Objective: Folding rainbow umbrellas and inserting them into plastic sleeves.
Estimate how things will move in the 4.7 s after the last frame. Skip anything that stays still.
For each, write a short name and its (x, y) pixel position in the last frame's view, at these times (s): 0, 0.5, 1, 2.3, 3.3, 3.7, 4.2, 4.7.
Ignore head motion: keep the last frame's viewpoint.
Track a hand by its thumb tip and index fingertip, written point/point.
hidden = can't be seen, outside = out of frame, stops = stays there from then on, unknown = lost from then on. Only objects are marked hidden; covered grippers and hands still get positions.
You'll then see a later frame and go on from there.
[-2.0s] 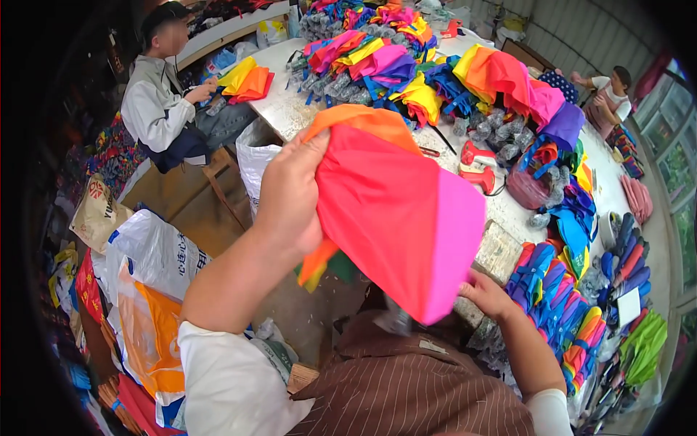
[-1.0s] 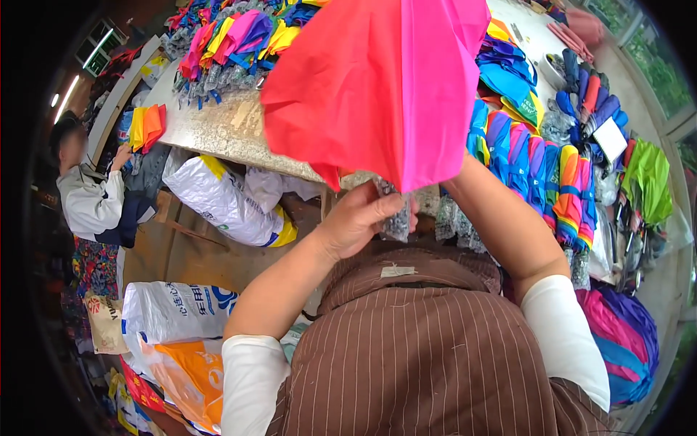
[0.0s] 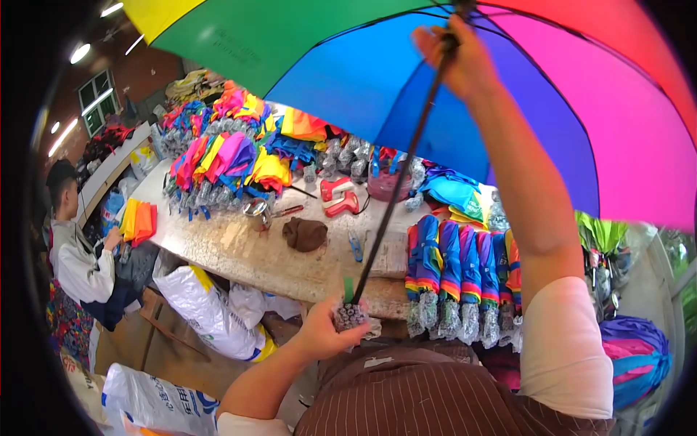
rainbow folding umbrella: (436, 93) (414, 127) (346, 185) (324, 255) (346, 269) (386, 284) (362, 296) (366, 302)
left hand: (368, 330)/(363, 309) (340, 356)/(306, 304) (333, 260)/(324, 245) (271, 248)/(282, 243) (297, 266)/(303, 256) (297, 275)/(291, 252) (301, 286)/(289, 264) (312, 292)/(307, 278)
right hand: (452, 20)/(428, 25) (455, 34)/(439, 44) (336, 241)/(326, 261) (403, 255)/(355, 265) (358, 309)/(345, 306) (404, 304)/(391, 309) (390, 325)/(382, 301) (396, 338)/(389, 319)

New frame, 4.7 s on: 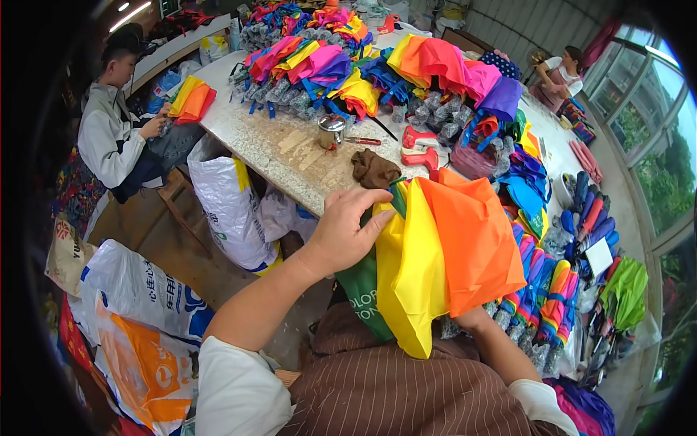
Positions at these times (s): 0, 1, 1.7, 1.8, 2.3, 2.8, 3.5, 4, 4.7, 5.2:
rainbow folding umbrella: (430, 251) (436, 229) (418, 232) (418, 233) (434, 216) (432, 255) (410, 247) (469, 238) (451, 228) (390, 210)
left hand: (389, 216)/(385, 198) (339, 299)/(370, 240) (389, 250)/(367, 215) (415, 270)/(405, 206) (297, 244)/(306, 231) (328, 178)/(362, 172) (342, 150)/(372, 154) (391, 179)/(395, 180) (370, 213)/(389, 193) (362, 202)/(376, 183)
right hand: (434, 301)/(434, 278) (464, 241)/(456, 226) (446, 250)/(448, 229) (441, 253)/(447, 243) (460, 248)/(478, 215) (472, 244)/(476, 234) (472, 253)/(470, 243) (477, 257)/(476, 254) (424, 273)/(422, 278) (398, 303)/(393, 275)

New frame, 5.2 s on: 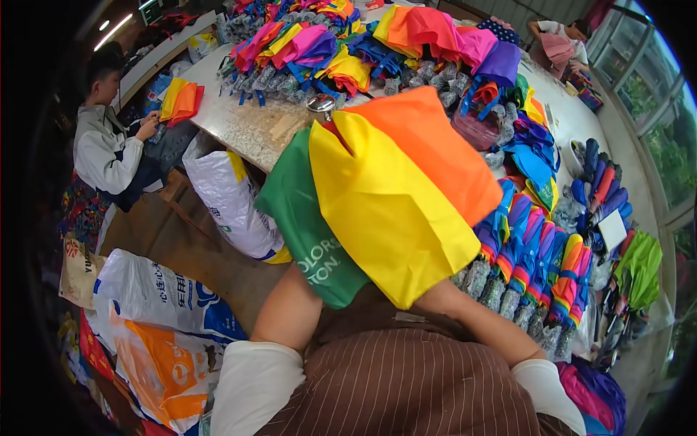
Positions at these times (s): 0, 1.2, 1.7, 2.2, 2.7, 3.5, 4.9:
rainbow folding umbrella: (376, 196) (379, 262) (368, 265) (372, 280) (386, 279) (407, 292) (431, 201)
left hand: (344, 191)/(361, 168) (360, 275)/(356, 250) (361, 294)/(358, 269) (369, 303)/(368, 284) (379, 304)/(382, 281) (384, 331)/(399, 314) (442, 135)/(427, 88)
right hand: (390, 294)/(384, 265) (427, 300)/(431, 291) (408, 275)/(410, 259) (415, 291)/(418, 282) (433, 300)/(435, 286) (431, 293)/(433, 275) (425, 227)/(390, 202)

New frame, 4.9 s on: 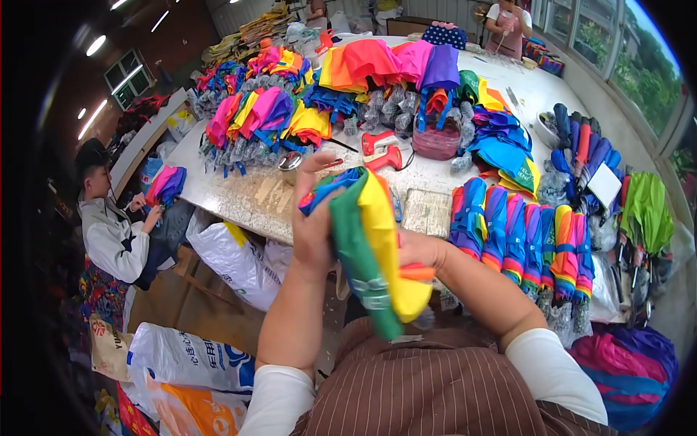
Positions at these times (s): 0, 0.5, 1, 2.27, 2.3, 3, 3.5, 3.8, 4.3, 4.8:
rainbow folding umbrella: (370, 245) (412, 282) (391, 264) (372, 210) (379, 211) (383, 267) (360, 266) (361, 242) (371, 239) (400, 262)
left hand: (345, 199)/(337, 158) (422, 291)/(413, 191) (390, 247)/(360, 192) (356, 200)/(354, 181) (343, 194)/(353, 176) (337, 223)/(357, 222) (338, 229)/(337, 228) (362, 235)/(361, 214) (391, 231)/(381, 203) (417, 271)/(416, 245)
right hand: (376, 266)/(351, 251) (438, 302)/(390, 296) (410, 319)/(379, 275) (377, 263)/(384, 281) (369, 276)/(380, 294) (411, 230)/(408, 212) (367, 335)/(358, 325) (381, 296)/(371, 259) (394, 268)/(395, 235) (412, 250)/(405, 235)

